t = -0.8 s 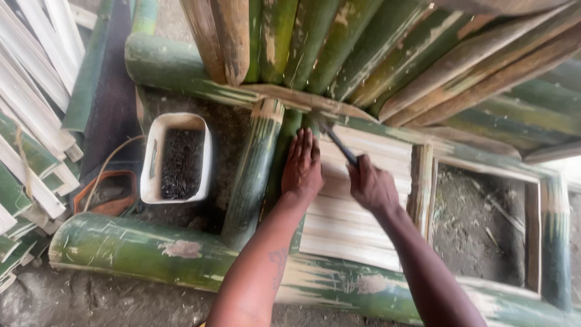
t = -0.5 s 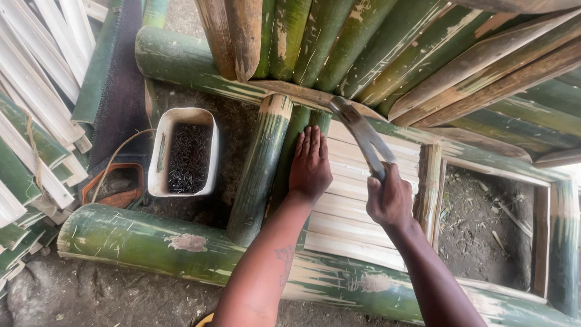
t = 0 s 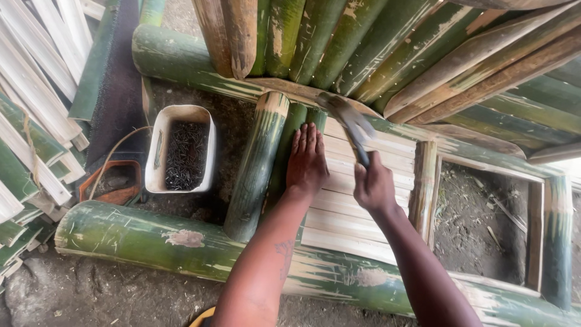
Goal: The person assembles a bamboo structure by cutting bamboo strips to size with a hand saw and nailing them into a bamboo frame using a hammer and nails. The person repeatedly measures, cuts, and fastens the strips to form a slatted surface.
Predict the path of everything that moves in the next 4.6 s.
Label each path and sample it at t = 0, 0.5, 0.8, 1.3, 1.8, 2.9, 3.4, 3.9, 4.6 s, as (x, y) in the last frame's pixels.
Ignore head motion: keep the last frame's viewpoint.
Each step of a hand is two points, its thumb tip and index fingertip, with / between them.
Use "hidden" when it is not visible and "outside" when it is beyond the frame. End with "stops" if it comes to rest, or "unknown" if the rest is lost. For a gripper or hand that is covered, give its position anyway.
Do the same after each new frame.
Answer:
claw hammer with yellow and black handle: (355, 141) (342, 143) (346, 153) (248, 178) (326, 211) (352, 164) (355, 160) (353, 149) (348, 146)
left hand: (319, 154)/(315, 128) (319, 158)/(315, 129) (306, 144)/(299, 126) (196, 149)/(198, 150) (198, 157)/(196, 156) (319, 181)/(321, 175) (317, 124)/(320, 116) (318, 117)/(319, 113) (319, 118)/(318, 115)
right hand: (354, 161)/(363, 161) (348, 159)/(353, 167) (349, 172)/(348, 186) (254, 200)/(251, 215) (323, 229)/(311, 237) (351, 174)/(343, 184) (355, 181)/(351, 194) (354, 172)/(357, 182) (355, 170)/(364, 174)

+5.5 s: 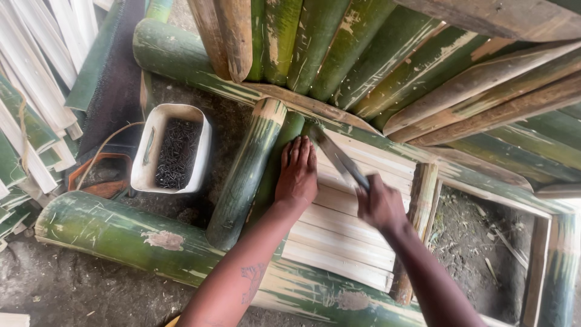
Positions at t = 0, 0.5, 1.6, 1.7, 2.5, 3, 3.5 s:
claw hammer with yellow and black handle: (344, 162) (356, 152) (228, 190) (214, 192) (296, 295) (301, 299) (293, 302)
left hand: (309, 167)/(309, 141) (310, 166)/(310, 140) (198, 161)/(199, 161) (202, 158)/(202, 160) (267, 218)/(271, 210) (285, 251)/(284, 253) (284, 255)/(280, 256)
right hand: (359, 183)/(365, 183) (363, 173)/(365, 181) (229, 214)/(231, 228) (214, 213)/(220, 229) (289, 316)/outside (290, 324)/outside outside

